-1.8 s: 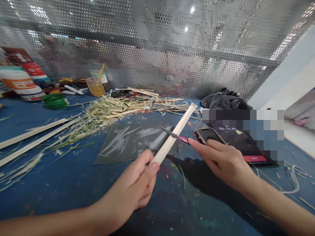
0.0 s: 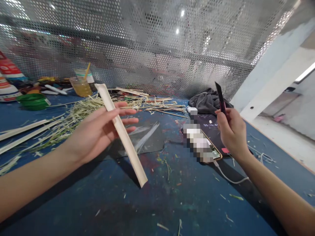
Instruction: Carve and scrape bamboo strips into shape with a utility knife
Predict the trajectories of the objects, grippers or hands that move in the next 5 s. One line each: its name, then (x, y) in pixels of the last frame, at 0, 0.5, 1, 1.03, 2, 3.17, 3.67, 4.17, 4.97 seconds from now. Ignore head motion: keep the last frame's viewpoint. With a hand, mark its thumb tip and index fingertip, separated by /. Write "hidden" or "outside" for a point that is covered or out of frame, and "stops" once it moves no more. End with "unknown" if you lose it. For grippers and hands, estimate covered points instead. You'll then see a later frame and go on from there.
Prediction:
split bamboo strip: (122, 134) (134, 122) (155, 124) (154, 124) (154, 135) (153, 145) (153, 145) stops
pink and black utility knife: (226, 104) (225, 107) (169, 153) (168, 152) (164, 167) (175, 168) (179, 173) (180, 174) (180, 176)
left hand: (124, 111)/(130, 107) (137, 51)/(145, 49) (152, 38)/(162, 62) (153, 40)/(158, 64) (162, 74)/(150, 81) (152, 106)/(146, 108) unknown

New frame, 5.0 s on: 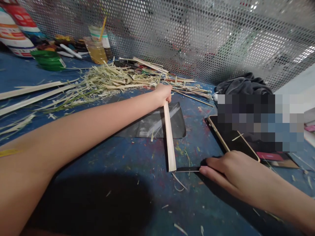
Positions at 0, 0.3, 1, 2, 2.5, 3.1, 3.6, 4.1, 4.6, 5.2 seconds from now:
split bamboo strip: (169, 130) (169, 130) (170, 131) (170, 130) (170, 130) (169, 130) (169, 129) (169, 140) (170, 159) (180, 163)
pink and black utility knife: (199, 170) (198, 166) (201, 171) (201, 174) (200, 167) (199, 165) (201, 172) (224, 136) (234, 123) (231, 128)
right hand: (200, 169)/(215, 181) (200, 165)/(213, 181) (200, 171)/(215, 186) (202, 175)/(216, 191) (200, 169)/(212, 185) (200, 168)/(213, 185) (201, 171)/(217, 184) (219, 147)/(212, 123) (227, 127)/(220, 111) (227, 126)/(220, 118)

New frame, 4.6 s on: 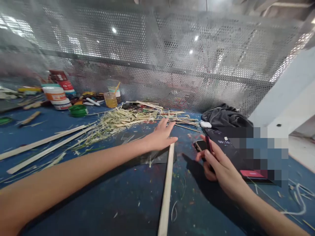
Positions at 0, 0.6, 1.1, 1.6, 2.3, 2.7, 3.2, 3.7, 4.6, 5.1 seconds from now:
split bamboo strip: (168, 184) (177, 187) (149, 165) (142, 171) (144, 172) (144, 174) (146, 172) (146, 167) (149, 160) (146, 158)
pink and black utility knife: (209, 147) (209, 151) (202, 146) (193, 148) (187, 151) (182, 143) (184, 146) (203, 157) (182, 147) (186, 146)
left hand: (177, 141)/(178, 128) (194, 164)/(180, 157) (175, 148)/(174, 153) (168, 151)/(167, 157) (168, 151)/(165, 159) (169, 154)/(166, 161) (169, 153)/(166, 159) (168, 150)/(165, 155) (170, 158)/(159, 167) (172, 160)/(157, 168)
right hand: (204, 151)/(200, 138) (204, 150)/(202, 144) (203, 152)/(200, 147) (198, 157)/(192, 153) (196, 164)/(185, 150) (192, 158)/(181, 144) (193, 158)/(184, 145) (211, 175)/(201, 157) (184, 148)/(195, 165) (193, 143)/(190, 153)

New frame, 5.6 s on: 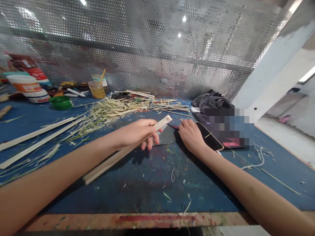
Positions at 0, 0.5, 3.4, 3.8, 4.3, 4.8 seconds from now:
split bamboo strip: (130, 147) (152, 207) outside outside outside outside
pink and black utility knife: (177, 128) (187, 126) outside outside (216, 189) (216, 189)
left hand: (161, 128)/(162, 132) (165, 168)/(160, 159) outside outside outside outside
right hand: (181, 130)/(179, 130) (191, 134)/(186, 122) outside outside outside outside

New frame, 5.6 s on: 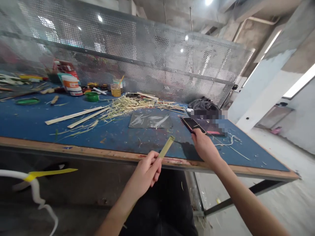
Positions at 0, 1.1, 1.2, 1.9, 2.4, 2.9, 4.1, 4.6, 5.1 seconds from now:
split bamboo strip: (152, 167) (159, 154) (159, 154) (160, 153) (161, 153) (161, 154) (190, 162) (188, 204) (175, 206)
pink and black utility knife: (191, 130) (200, 159) (199, 158) (199, 157) (196, 155) (196, 157) (184, 130) stops
left hand: (163, 157)/(162, 163) (187, 167)/(187, 150) (188, 168)/(187, 150) (189, 168)/(185, 152) (189, 169)/(186, 156) (189, 168)/(186, 156) (205, 168)/(213, 162) (187, 190)/(194, 184) (182, 173)/(185, 181)
right hand: (193, 136)/(191, 136) (205, 169)/(200, 165) (206, 169)/(200, 165) (210, 177)/(200, 160) (206, 174)/(198, 157) (208, 182)/(199, 163) (212, 174)/(206, 155) (190, 205)/(177, 202) (174, 189)/(169, 179)

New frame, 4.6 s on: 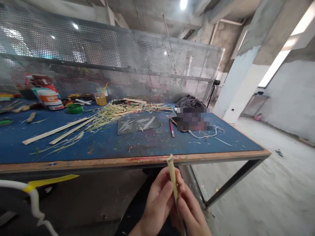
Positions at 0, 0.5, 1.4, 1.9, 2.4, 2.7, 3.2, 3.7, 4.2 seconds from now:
split bamboo strip: (176, 195) (168, 201) (174, 196) (166, 209) (172, 202) (176, 200) (185, 191) (188, 201) (168, 218)
left hand: (171, 182)/(178, 176) (171, 169)/(176, 176) (179, 177)/(184, 181) (185, 184)/(193, 191) (174, 173)/(184, 199) (171, 170)/(178, 178) (148, 174)/(154, 191) (155, 173)/(150, 198) (167, 198)/(159, 223)
right hand: (179, 196)/(170, 197) (166, 185)/(162, 178) (170, 184)/(162, 181) (172, 178)/(161, 188) (170, 181)/(165, 178) (171, 177)/(164, 172) (165, 191)/(163, 183) (167, 198)/(170, 203) (163, 222)/outside

